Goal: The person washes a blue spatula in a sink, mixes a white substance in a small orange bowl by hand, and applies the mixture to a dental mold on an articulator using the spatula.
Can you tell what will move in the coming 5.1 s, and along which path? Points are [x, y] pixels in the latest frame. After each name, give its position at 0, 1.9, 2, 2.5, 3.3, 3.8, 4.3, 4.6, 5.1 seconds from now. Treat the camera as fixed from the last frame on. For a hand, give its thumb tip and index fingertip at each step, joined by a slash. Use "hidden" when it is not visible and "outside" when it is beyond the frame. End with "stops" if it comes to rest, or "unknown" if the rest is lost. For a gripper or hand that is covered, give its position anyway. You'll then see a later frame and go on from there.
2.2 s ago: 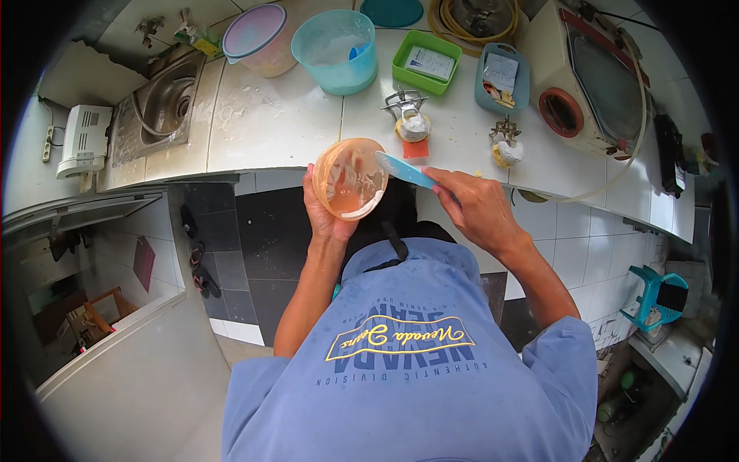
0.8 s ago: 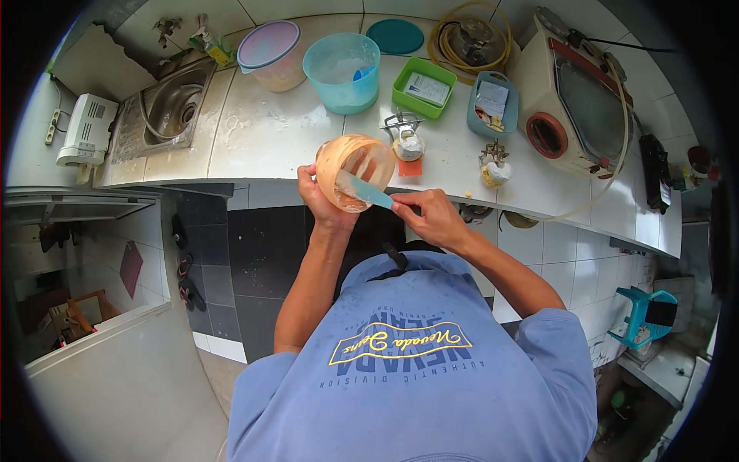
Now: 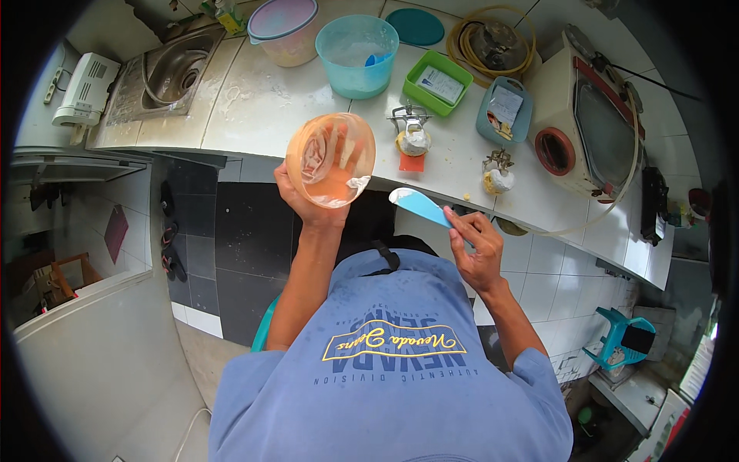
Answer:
small orange mixing bowl: [331, 159] [322, 205] [322, 205] [329, 205] [321, 214] [324, 209] [335, 181] [339, 178] [312, 213]
blue spatula: [430, 211] [431, 159] [434, 154] [427, 153] [453, 144] [465, 128] [433, 191] [397, 202] [446, 166]
left hand: [285, 160]/[309, 126] [293, 207]/[309, 184] [293, 208]/[308, 185] [300, 207]/[315, 185] [293, 217]/[310, 194] [295, 208]/[310, 187] [297, 179]/[318, 151] [297, 177]/[321, 147] [280, 215]/[295, 189]
right hand: [446, 232]/[440, 208] [449, 166]/[443, 158] [450, 165]/[444, 157] [445, 163]/[442, 153] [473, 142]/[471, 139] [494, 133]/[488, 126] [449, 203]/[445, 197] [427, 212]/[418, 200] [468, 177]/[461, 168]

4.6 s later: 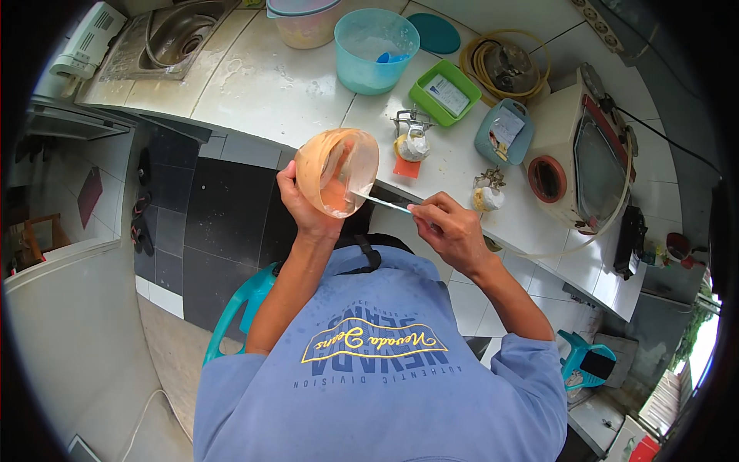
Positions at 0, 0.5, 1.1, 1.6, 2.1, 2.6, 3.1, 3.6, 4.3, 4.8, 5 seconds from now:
small orange mixing bowl: [337, 172] [299, 203] [320, 247] [341, 251] [340, 249] [344, 247] [348, 250] [345, 254] [360, 185] [334, 150] [317, 136]
blue spatula: [393, 206] [443, 177] [440, 165] [440, 160] [432, 160] [435, 160] [439, 152] [439, 130] [458, 173] [362, 202] [381, 140]
left hand: [293, 164]/[324, 136] [265, 201]/[285, 176] [292, 259]/[298, 231] [315, 267]/[318, 239] [313, 266]/[316, 237] [317, 264]/[320, 237] [320, 266]/[325, 240] [317, 270]/[322, 244] [310, 196]/[330, 159] [281, 144]/[314, 117] [266, 129]/[309, 102]
right hand: [420, 221]/[414, 207] [464, 192]/[458, 181] [460, 168]/[451, 161] [461, 161]/[453, 156] [453, 165]/[446, 158] [459, 165]/[454, 160] [460, 146]/[455, 142] [463, 129]/[456, 123] [482, 187]/[469, 167] [388, 208]/[370, 204] [410, 170]/[391, 146]

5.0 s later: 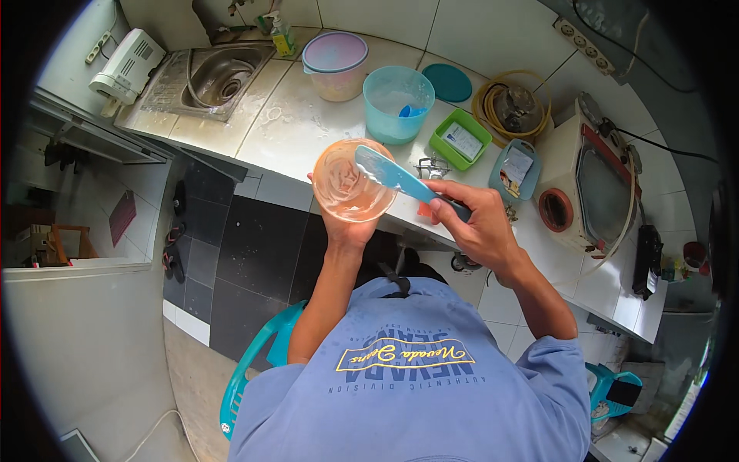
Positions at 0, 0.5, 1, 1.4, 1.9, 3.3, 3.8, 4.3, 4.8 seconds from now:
small orange mixing bowl: [354, 180] [382, 173] [383, 148] [384, 142] [381, 147] [378, 138] [355, 138] [357, 181] [399, 169]
blue spatula: [406, 184] [419, 132] [403, 176] [409, 147] [408, 142] [413, 167] [445, 197] [451, 235] [449, 187]
left hand: [312, 172]/[348, 151] [346, 140]/[378, 138] [341, 128]/[377, 114] [346, 123]/[376, 110] [330, 124]/[374, 106] [325, 128]/[352, 103] [309, 132]/[336, 110] [325, 164]/[342, 149] [369, 138]/[396, 133]
right hand: [429, 207]/[414, 189] [455, 147]/[432, 124] [428, 190]/[418, 182] [452, 170]/[431, 143] [455, 170]/[434, 149] [432, 193]/[431, 166] [455, 216]/[454, 195] [466, 244]/[458, 233] [470, 203]/[465, 189]

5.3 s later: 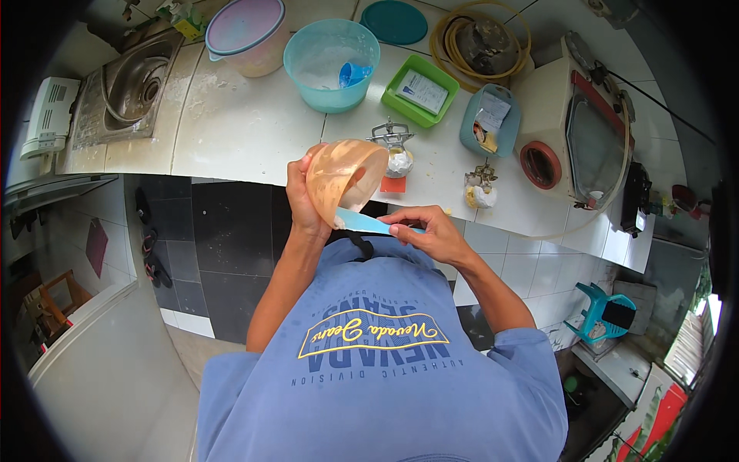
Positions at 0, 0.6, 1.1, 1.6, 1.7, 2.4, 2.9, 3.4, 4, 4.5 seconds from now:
small orange mixing bowl: [345, 181] [285, 202] [287, 207] [288, 209] [288, 210] [288, 211] [314, 179] [302, 166] [315, 173] [319, 187]
blue spatula: [373, 225] [427, 169] [416, 167] [427, 164] [423, 165] [422, 174] [381, 193] [393, 197] [370, 194] [376, 199]
left hand: [304, 157]/[333, 144] [251, 199]/[267, 181] [253, 205]/[269, 188] unknown
right hand: [392, 230]/[382, 223] [444, 186]/[440, 170] [441, 191]/[432, 174] [448, 186]/[439, 169] [446, 189]/[436, 172] [445, 197]/[438, 181] [403, 212]/[395, 195] [419, 218]/[411, 194] [401, 216]/[382, 200] [393, 222]/[387, 202]

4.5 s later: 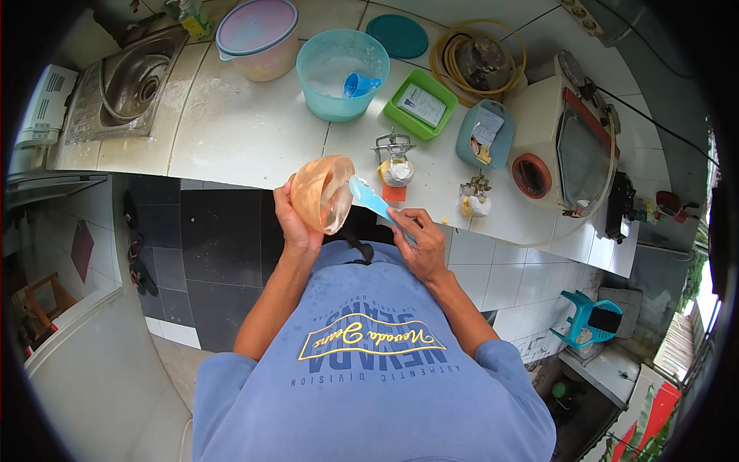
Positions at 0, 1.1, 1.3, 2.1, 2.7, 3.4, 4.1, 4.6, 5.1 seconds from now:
small orange mixing bowl: [322, 194] [287, 191] [286, 193] [284, 197] [259, 221] [267, 211] [281, 219] [283, 219] [289, 222]
blue spatula: [379, 207] [399, 200] [393, 200] [411, 169] [386, 168] [430, 180] [413, 201] [434, 189] [417, 182]
left hand: [285, 182]/[309, 163] [255, 181]/[277, 167] unknown
right hand: [395, 230]/[390, 210] [399, 222]/[403, 210] [394, 220]/[398, 210] [434, 182]/[429, 171] [399, 160]/[410, 160] [446, 194]/[442, 184] [422, 217]/[421, 207] [440, 207]/[440, 199] [432, 190]/[428, 181]

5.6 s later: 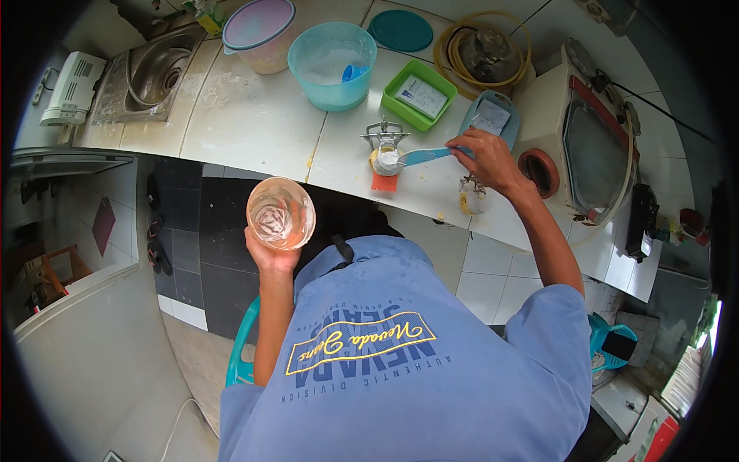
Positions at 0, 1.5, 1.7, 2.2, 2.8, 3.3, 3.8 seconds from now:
small orange mixing bowl: [281, 214] [253, 179] [247, 180] [233, 159] [264, 139] [273, 160] [272, 162]
blue spatula: [432, 154] [336, 163] [298, 134] [259, 205] [269, 153] [293, 171] [289, 195]
left hand: [252, 212]/[270, 196] [202, 184]/[229, 150] [195, 181]/[224, 149] [184, 172]/[217, 131] [224, 136]/[252, 107] [227, 146]/[263, 120] [230, 140]/[267, 112]
right hand: [457, 152]/[455, 146] [379, 168]/[363, 155] [353, 148]/[313, 131] [289, 213]/[274, 199] [326, 186]/[300, 156] [340, 184]/[317, 166] [312, 209]/[308, 207]

